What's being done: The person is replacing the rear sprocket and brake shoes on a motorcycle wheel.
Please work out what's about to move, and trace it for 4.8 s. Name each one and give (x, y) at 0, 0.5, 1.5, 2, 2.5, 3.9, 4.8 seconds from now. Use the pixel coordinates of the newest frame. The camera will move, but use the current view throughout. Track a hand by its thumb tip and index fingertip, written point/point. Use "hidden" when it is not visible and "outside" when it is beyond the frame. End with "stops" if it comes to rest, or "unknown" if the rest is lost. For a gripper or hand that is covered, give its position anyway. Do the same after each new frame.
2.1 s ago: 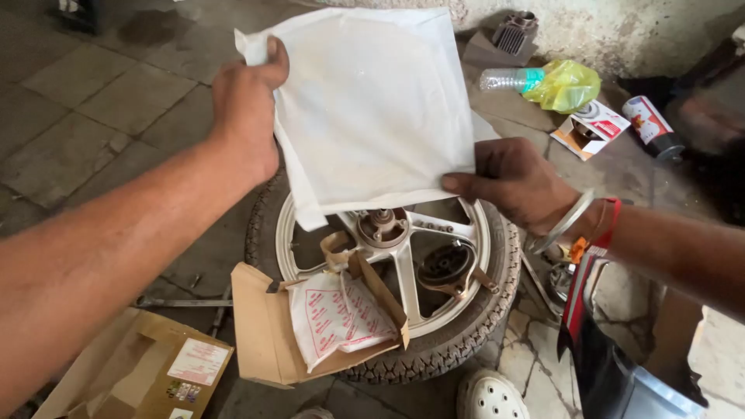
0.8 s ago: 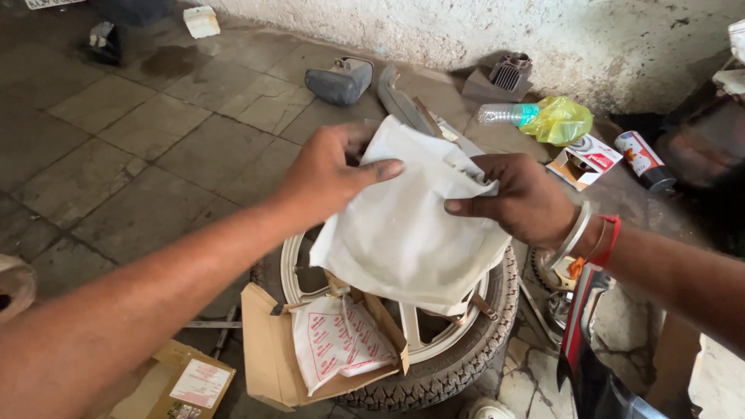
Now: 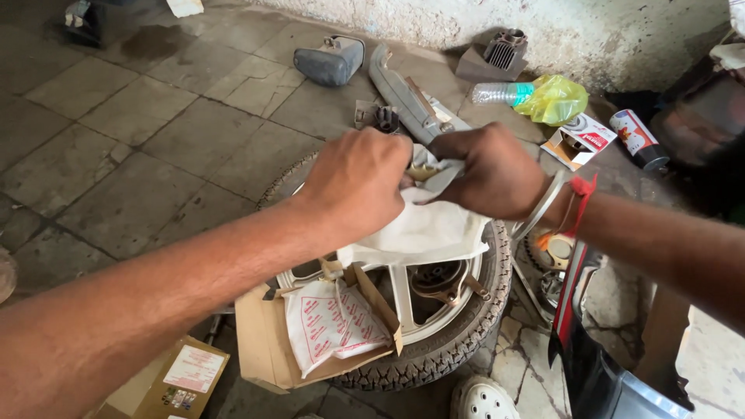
gold sprocket: (421, 175) (357, 130) (356, 108) (406, 127) (408, 133) (375, 209) (373, 204)
plain white packaging sleeve: (419, 223) (413, 212) (482, 359) stops
left hand: (392, 182)/(388, 173) (326, 87)/(324, 84) (297, 74)/(299, 84) (343, 132)/(334, 141) (351, 164)/(333, 170) (344, 204)/(341, 214) (337, 213)/(332, 221)
right hand: (424, 196)/(427, 170) (465, 235)/(465, 212) (441, 185)/(410, 165) (479, 125)/(465, 125) (472, 165)/(497, 116) (402, 199)/(403, 196) (424, 200)/(420, 201)

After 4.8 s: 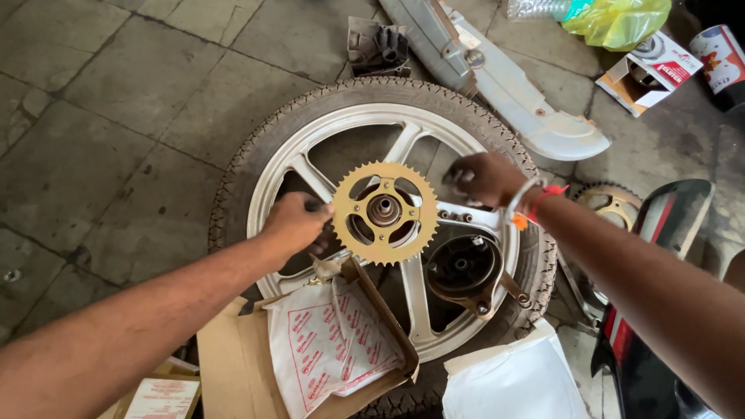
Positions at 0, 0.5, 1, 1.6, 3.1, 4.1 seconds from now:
left hand: (333, 208)/(327, 215) (310, 206)/(307, 210) (308, 204)/(307, 210) (343, 182)/(343, 197) (365, 179)/(367, 174) (369, 221)/(367, 203)
right hand: (451, 182)/(444, 178) (463, 237)/(443, 219) (483, 235)/(476, 220) (479, 218)/(474, 199) (428, 198)/(425, 187) (416, 229)/(408, 226)

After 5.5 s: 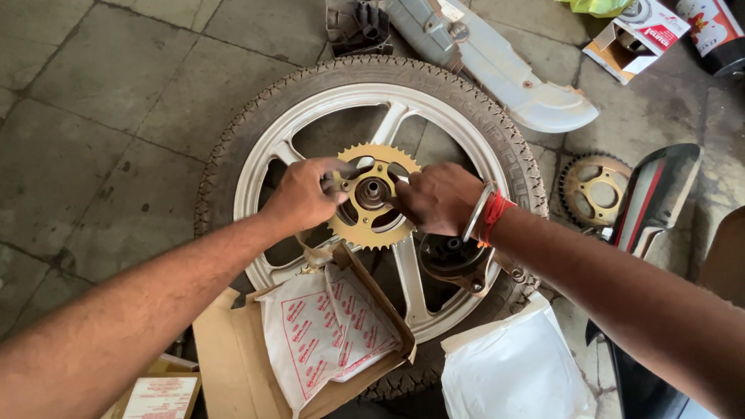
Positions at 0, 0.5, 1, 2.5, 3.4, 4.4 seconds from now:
small steel nut: (346, 185) (349, 185) (346, 187) (351, 206) hidden (357, 210)
small steel nut: (395, 196) (401, 196) (398, 196) (396, 181) hidden (395, 176)
small steel nut: hidden hidden hidden hidden (369, 161) (397, 204)
left hand: (348, 196)/(354, 176) (352, 194)/(341, 174) (349, 195)/(345, 175) (350, 212)/(346, 203) (358, 109)/(382, 136) (349, 156)/(341, 149)
right hand: (397, 211)/(410, 195) (406, 212)/(400, 173) (402, 206)/(417, 193) (406, 200)/(400, 168) (370, 164)/(369, 145) (396, 204)/(395, 196)

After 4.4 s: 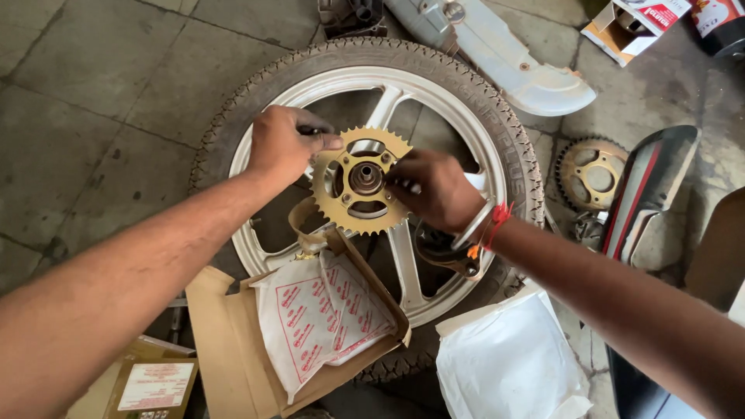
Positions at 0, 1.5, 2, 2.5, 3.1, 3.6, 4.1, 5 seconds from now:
steel wrench: hidden hidden hidden (547, 226) (547, 226) (547, 226) (547, 226) (552, 244)
small steel nut: (389, 190) (385, 203) (384, 202) (385, 201) (383, 204) hidden hidden (353, 208)
small steel nut: hidden (348, 157) (348, 158) (349, 158) (353, 158) (359, 154) (359, 150) (365, 152)
left hand: (340, 141)/(331, 134) (344, 164)/(353, 149) (353, 165)/(354, 147) (344, 171)/(356, 147) (354, 162)/(342, 153) (362, 158)/(347, 147) (365, 161)/(369, 155) (360, 158)/(368, 152)
right hand: (388, 190)/(387, 181) (388, 210)/(382, 192) (380, 212)/(378, 183) (381, 208)/(392, 175) (404, 228)/(389, 194) (376, 215)/(381, 194) (363, 215)/(358, 199) (549, 203)/(547, 192)

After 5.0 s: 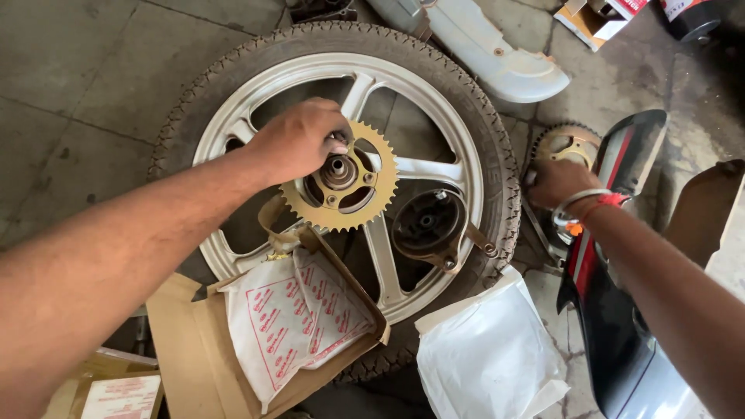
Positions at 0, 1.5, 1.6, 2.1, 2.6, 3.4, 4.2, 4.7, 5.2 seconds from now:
steel wrench: (537, 227) (394, 113) (388, 112) (371, 110) (421, 193) (361, 232) (371, 111) (408, 144) (385, 227)
left hand: (336, 147)/(344, 140) (361, 179)/(281, 129) (361, 178)/(280, 129) (361, 181)/(283, 135) (358, 174)/(283, 132) (366, 165)/(287, 133) (361, 171)/(280, 133) (358, 171)/(285, 135) (361, 170)/(282, 129)
right hand: (533, 185)/(531, 174) (411, 82)/(409, 95) (401, 84)/(398, 88) (370, 82)/(371, 85) (457, 199)/(465, 209) (358, 225)/(356, 223) (374, 109)/(374, 112) (409, 140)/(428, 146) (394, 238)/(394, 251)

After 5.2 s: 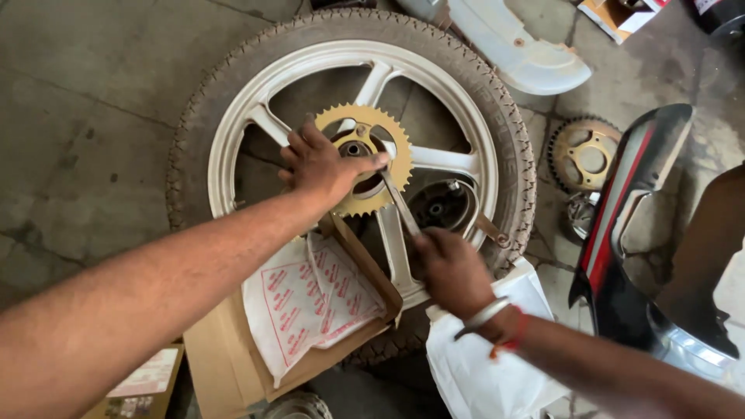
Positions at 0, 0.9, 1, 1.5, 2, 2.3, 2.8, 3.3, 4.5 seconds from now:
steel wrench: (409, 221) (419, 112) (428, 119) (437, 192) (439, 147) (414, 119) (413, 126) (436, 153) (444, 153)
left hand: (386, 163)/(307, 119) (385, 164)/(301, 119) (384, 168)/(300, 118) (379, 162)/(305, 120) (384, 163)/(305, 126) (382, 173)/(301, 123) (378, 172)/(304, 129) (376, 175)/(306, 129) (311, 151)/(306, 139)
right hand: (417, 233)/(415, 245) (426, 102)/(428, 99) (437, 106)/(444, 106) (453, 206)/(469, 198) (456, 148)/(475, 144) (422, 121)/(431, 94) (431, 123)/(443, 106) (457, 172)/(464, 152) (455, 148)/(487, 160)

